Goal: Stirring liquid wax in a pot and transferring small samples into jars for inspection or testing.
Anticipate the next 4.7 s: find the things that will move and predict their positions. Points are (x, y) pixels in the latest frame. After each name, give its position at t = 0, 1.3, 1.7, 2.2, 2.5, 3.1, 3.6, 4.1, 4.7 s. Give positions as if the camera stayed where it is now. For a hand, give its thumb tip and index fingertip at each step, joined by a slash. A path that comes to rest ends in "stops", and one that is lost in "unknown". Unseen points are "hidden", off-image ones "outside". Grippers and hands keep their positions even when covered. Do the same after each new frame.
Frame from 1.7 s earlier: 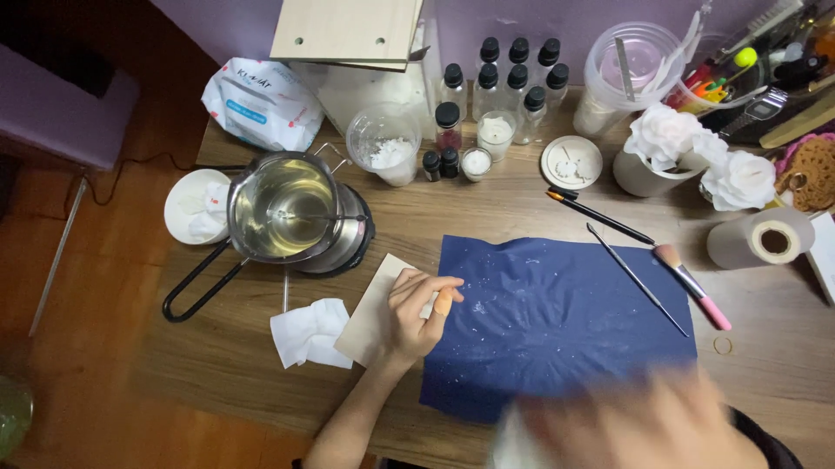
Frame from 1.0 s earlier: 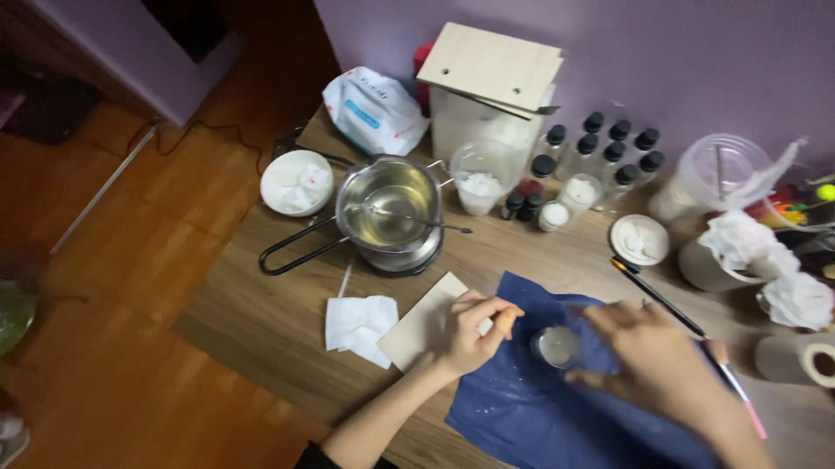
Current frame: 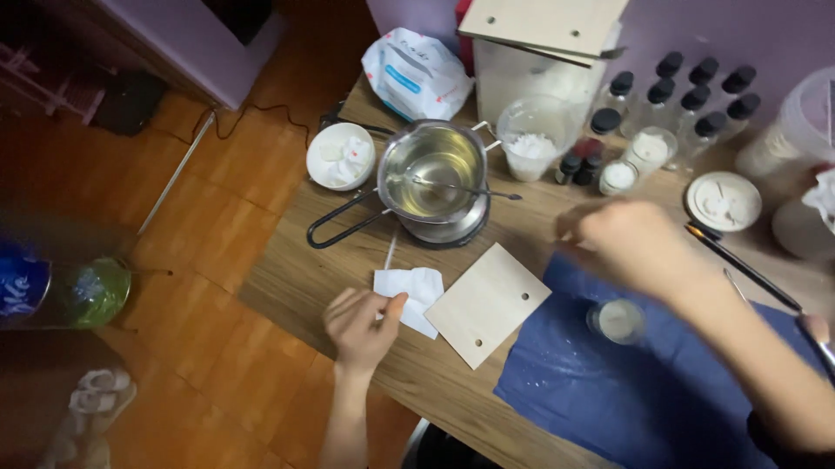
left hand: (399, 290)/(390, 307) (376, 286)/(416, 261) (386, 290)/(426, 265) (413, 294)/(437, 265) (419, 298)/(439, 265) (445, 333)/(472, 306) (456, 342)/(498, 319) (433, 346)/(459, 317) (374, 196)/(352, 187)
right hand: (553, 245)/(572, 244) (487, 246)/(485, 260) (492, 241)/(491, 256) (482, 244)/(483, 262) (485, 244)/(485, 263) (489, 317)/(490, 300) (497, 330)/(509, 322) (520, 336)/(527, 342) (643, 381)/(640, 381)

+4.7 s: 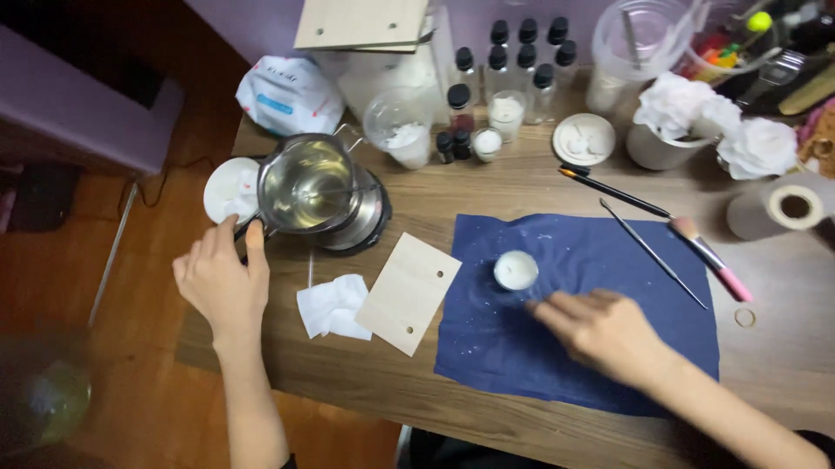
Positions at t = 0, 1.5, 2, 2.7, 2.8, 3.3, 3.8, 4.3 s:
steel melting pot with black handle: (307, 185) (379, 263) (406, 281) (403, 281) (404, 277) (409, 275) (412, 263) (433, 252)
thin metal stirring spoon: (333, 191) (333, 191) (415, 285) (444, 273) (448, 270) (612, 231) (586, 255) (573, 260)
left hand: (257, 223)/(237, 221) (342, 319)/(299, 316) (377, 329)/(335, 330) (368, 356)/(383, 349) (368, 355)/(391, 345) (376, 338)/(397, 347) (381, 342)/(405, 340) (405, 335)/(423, 329)
right hand: (548, 320)/(545, 321) (445, 338)/(445, 299) (440, 312)/(436, 301) (479, 282)/(463, 275) (482, 281)/(467, 275) (665, 221)/(641, 231) (622, 252)/(607, 254) (609, 256)/(606, 258)

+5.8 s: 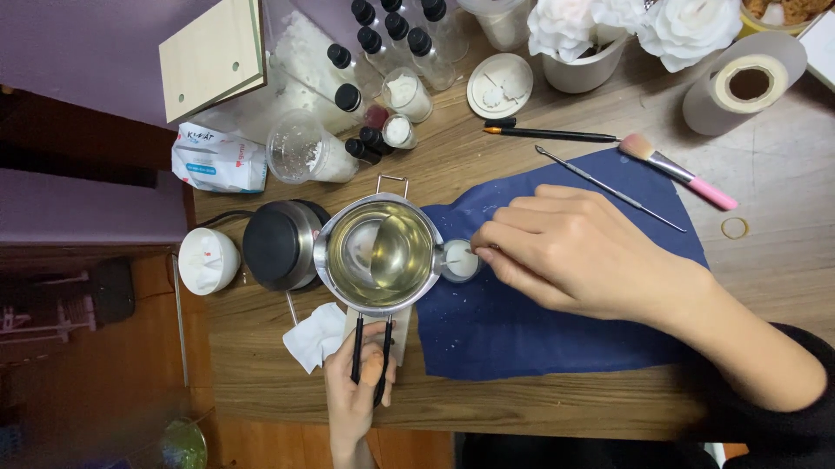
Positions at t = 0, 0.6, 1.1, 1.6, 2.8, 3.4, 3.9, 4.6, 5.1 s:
left hand: (378, 349)/(392, 327) (379, 348)/(390, 327) (381, 346)/(390, 328) (392, 339)/(391, 330) (389, 336)/(387, 330) stops
right hand: (480, 252)/(495, 253) (483, 251)/(498, 251) (483, 250)/(502, 253) (484, 251)/(501, 254) (485, 249)/(507, 254) (486, 250)/(511, 254) stops

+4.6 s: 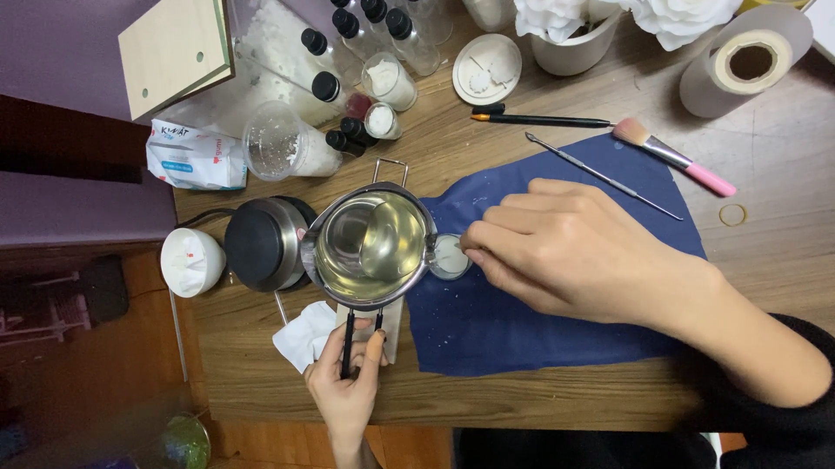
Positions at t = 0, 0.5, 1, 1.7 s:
steel melting pot with black handle: (369, 245) (370, 246) (367, 243) (345, 280)
left hand: (377, 334)/(370, 325) (377, 332)/(371, 324) (362, 327)/(369, 319) (330, 360)/(342, 341)

